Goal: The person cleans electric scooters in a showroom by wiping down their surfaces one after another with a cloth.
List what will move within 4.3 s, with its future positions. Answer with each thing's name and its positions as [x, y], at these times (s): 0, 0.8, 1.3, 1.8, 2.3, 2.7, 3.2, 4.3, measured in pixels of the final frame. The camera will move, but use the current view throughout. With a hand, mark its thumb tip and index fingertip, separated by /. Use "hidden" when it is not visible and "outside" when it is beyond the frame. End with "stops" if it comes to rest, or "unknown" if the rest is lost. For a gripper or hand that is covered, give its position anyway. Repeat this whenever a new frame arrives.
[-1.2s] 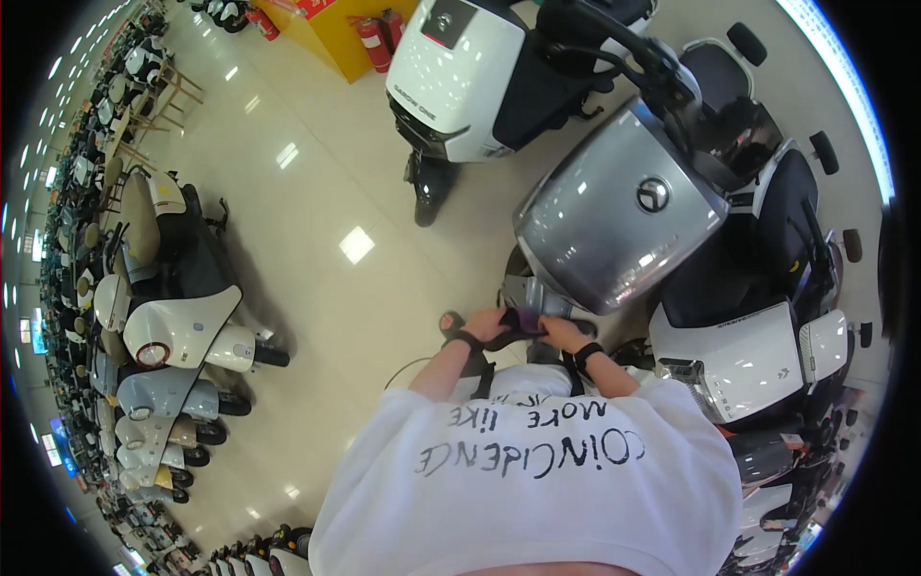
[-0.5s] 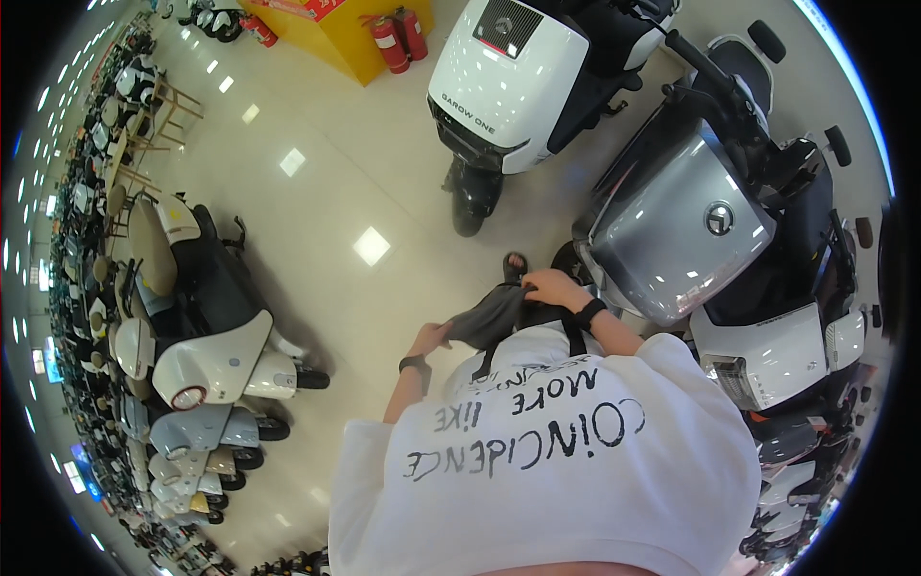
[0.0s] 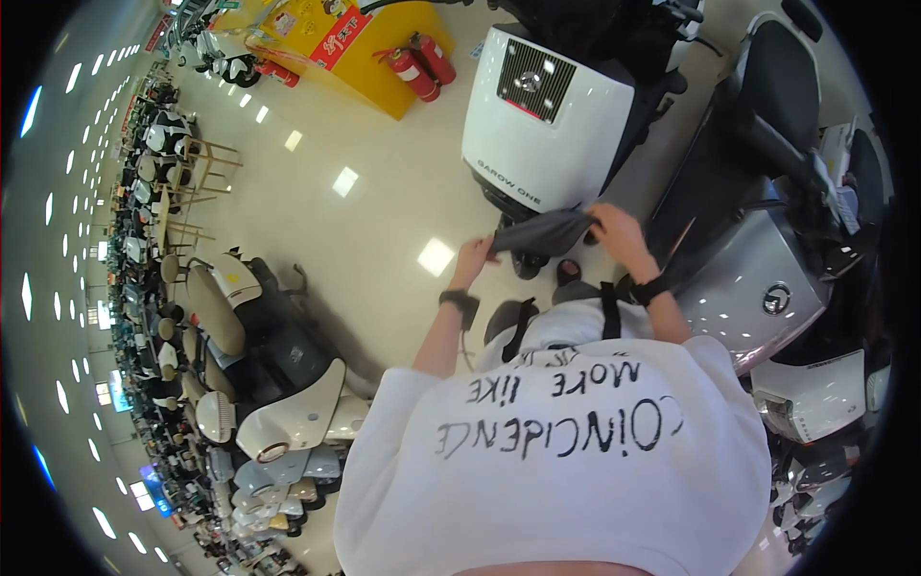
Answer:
gray and purple cleaning cloth: [544, 233] [544, 140] [534, 97] [536, 162] [569, 160] [530, 71] [561, 39] [590, 35]
left hand: [491, 239]/[494, 251] [551, 179]/[549, 141] [542, 110]/[535, 82] [551, 198]/[546, 178] [577, 197]/[577, 171] [553, 126]/[550, 94] [575, 87]/[575, 53] [610, 74]/[611, 40]
right hand: [591, 231]/[591, 216] [569, 158]/[573, 139] [528, 101]/[537, 75] [556, 195]/[545, 172] [582, 188]/[594, 162] [543, 112]/[543, 80] [581, 65]/[596, 30] [640, 30]/[656, 13]

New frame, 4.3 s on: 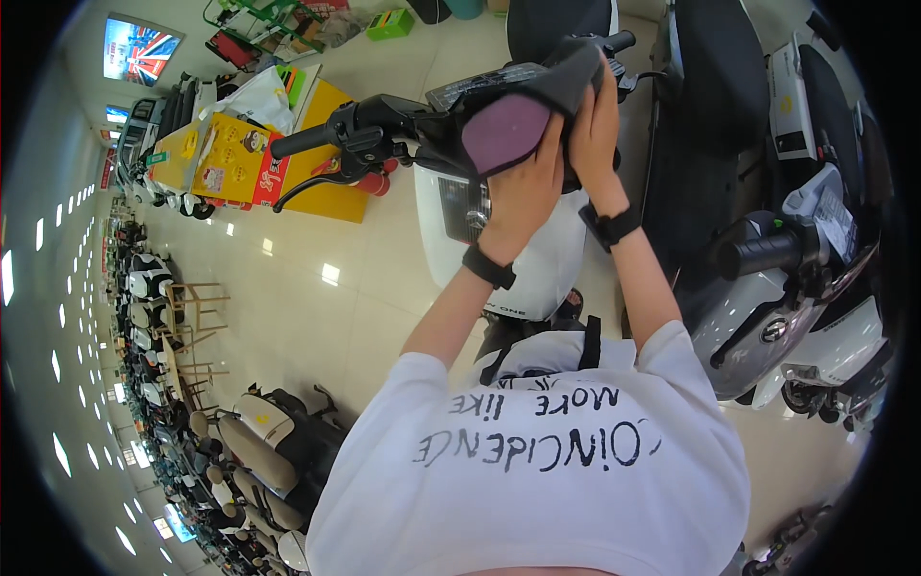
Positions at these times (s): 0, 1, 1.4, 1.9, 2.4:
gray and purple cleaning cloth: [528, 115] [539, 168] [504, 232] [537, 231] [539, 296]
left hand: [562, 153]/[553, 113] [552, 200]/[547, 170] [510, 266]/[501, 247] [562, 267]/[547, 248] [544, 317]/[535, 316]
right hand: [582, 89]/[595, 57] [559, 175]/[574, 144] [491, 250]/[477, 223] [567, 257]/[552, 231] [567, 313]/[550, 298]

